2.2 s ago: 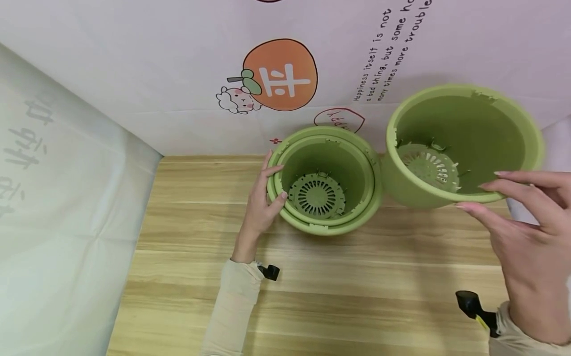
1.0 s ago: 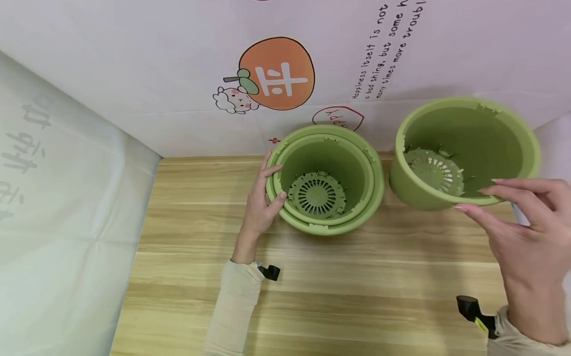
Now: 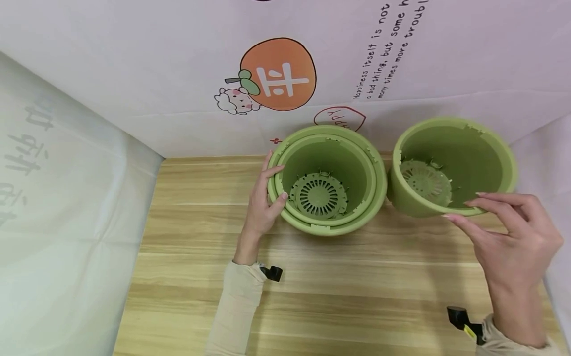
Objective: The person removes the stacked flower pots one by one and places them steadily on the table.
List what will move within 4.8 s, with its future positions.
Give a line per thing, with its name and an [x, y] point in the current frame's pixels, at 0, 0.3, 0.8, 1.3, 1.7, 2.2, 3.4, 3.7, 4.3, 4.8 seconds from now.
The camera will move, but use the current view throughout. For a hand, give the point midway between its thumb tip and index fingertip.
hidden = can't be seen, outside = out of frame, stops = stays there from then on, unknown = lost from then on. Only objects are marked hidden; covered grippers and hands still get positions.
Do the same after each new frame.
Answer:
small green plastic flower pot: [452, 167] [451, 172] [446, 180] [443, 184] [443, 188] [441, 190] [428, 194] [425, 195] [421, 195] [419, 197]
right hand: [468, 204] [469, 210] [466, 217] [460, 221] [457, 226] [456, 229] [440, 230] [437, 230] [432, 229] [427, 230]

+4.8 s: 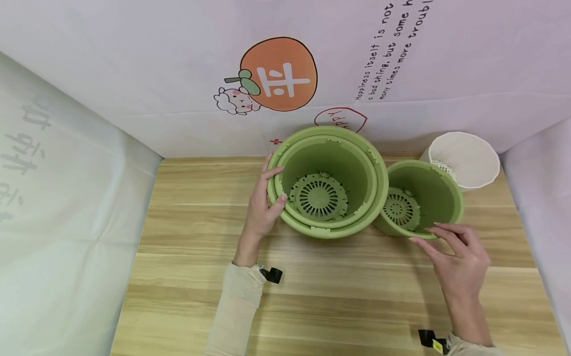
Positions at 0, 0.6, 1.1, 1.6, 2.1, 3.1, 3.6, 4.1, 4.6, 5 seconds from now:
left hand: [290, 182] [290, 181] [290, 180] [288, 182] [289, 191] [303, 203] [304, 206] [302, 211] stops
right hand: [428, 233] [428, 229] [448, 218] [439, 218] [423, 209] [384, 206] [374, 209] [369, 210] stops

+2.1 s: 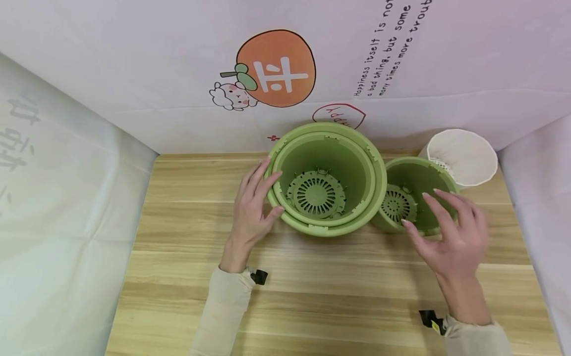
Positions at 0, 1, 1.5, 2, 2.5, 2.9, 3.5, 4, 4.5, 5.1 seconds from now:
left hand: [287, 189] [300, 201] [302, 205] [300, 210] [301, 213] [301, 213] [302, 213] [302, 218] [302, 216] [303, 222]
right hand: [422, 208] [382, 204] [373, 208] [368, 209] [367, 211] [367, 210] [373, 207] stops

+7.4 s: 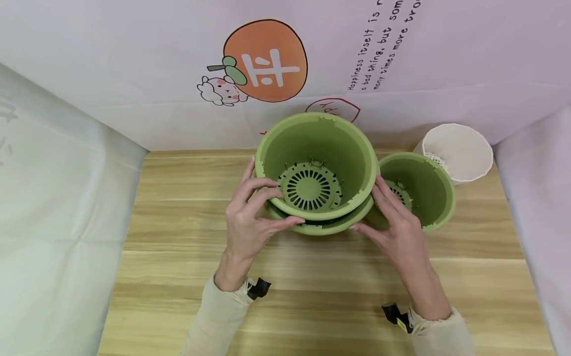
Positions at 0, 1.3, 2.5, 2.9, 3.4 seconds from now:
medium green plastic flower pot: [316, 166] [310, 150] [304, 141] [303, 137] [289, 134]
left hand: [295, 209] [289, 196] [278, 196] [273, 196] [260, 197]

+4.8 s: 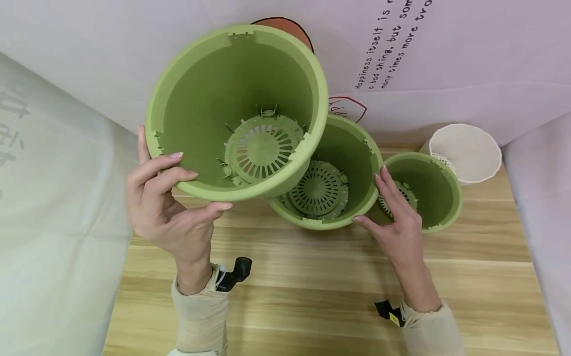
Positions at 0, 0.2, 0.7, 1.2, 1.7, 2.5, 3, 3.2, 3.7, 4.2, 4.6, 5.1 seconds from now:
medium green plastic flower pot: [237, 116] [226, 116] [197, 116] [176, 123] [182, 130] [194, 139] [200, 149] [204, 154] [213, 163] [219, 165] stops
left hand: [213, 190] [202, 191] [181, 191] [171, 189] [183, 187] [198, 188] [206, 191] [212, 191] [220, 193] [225, 193] [227, 195] [232, 200]

